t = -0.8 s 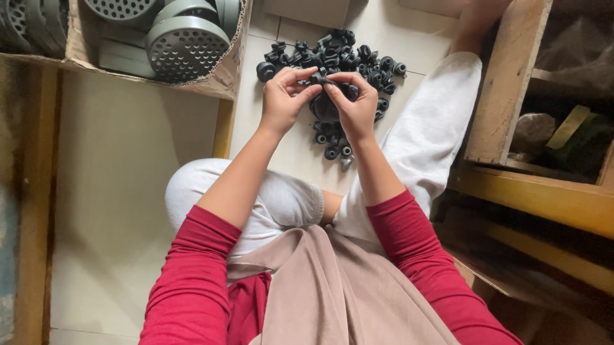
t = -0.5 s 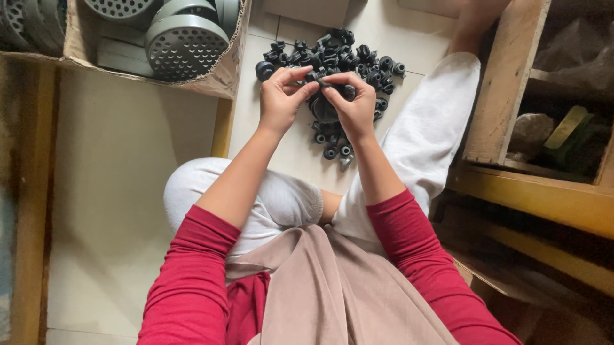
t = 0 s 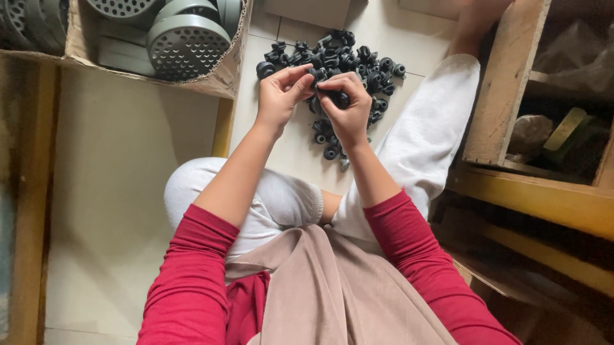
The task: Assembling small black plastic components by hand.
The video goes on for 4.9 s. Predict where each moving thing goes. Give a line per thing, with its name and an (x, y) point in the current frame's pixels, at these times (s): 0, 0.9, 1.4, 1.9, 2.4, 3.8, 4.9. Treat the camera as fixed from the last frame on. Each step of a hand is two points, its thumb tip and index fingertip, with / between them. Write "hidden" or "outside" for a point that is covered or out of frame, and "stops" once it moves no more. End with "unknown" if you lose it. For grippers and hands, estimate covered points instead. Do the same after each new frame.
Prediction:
small black plastic fitting: (316, 78) (318, 91) (321, 90) (334, 100) (330, 104) (332, 110) (331, 109)
large rounded black component: (331, 102) (335, 102) (325, 122) (351, 111) (350, 113) (348, 120) (355, 118)
left hand: (312, 77)/(310, 65) (309, 85)/(318, 85) (320, 88)/(319, 77) (331, 112)/(334, 88) (328, 116)/(332, 86) (327, 116)/(333, 105) (334, 115)/(337, 101)
right hand: (319, 92)/(320, 86) (331, 93)/(325, 82) (322, 109)/(321, 101) (344, 97)/(342, 94) (340, 105)/(344, 98) (346, 104)/(361, 93) (357, 96)/(371, 92)

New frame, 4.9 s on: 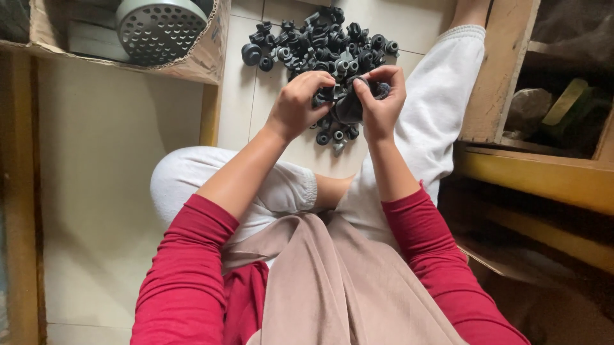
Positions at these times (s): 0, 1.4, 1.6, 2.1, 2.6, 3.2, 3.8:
large rounded black component: (353, 103) (350, 107) (347, 109) (344, 116) (340, 110) (347, 102) (331, 121)
left hand: (331, 100)/(333, 85) (333, 111)/(328, 100) (330, 108)/(324, 94) (313, 84)/(300, 68) (318, 102)/(319, 80) (322, 105)/(323, 82) (334, 103)/(319, 93)
right hand: (355, 79)/(369, 75) (345, 89)/(356, 85) (340, 92)/(352, 88) (338, 100)/(346, 94) (337, 93)/(350, 88) (330, 95)/(341, 87) (328, 96)/(329, 91)

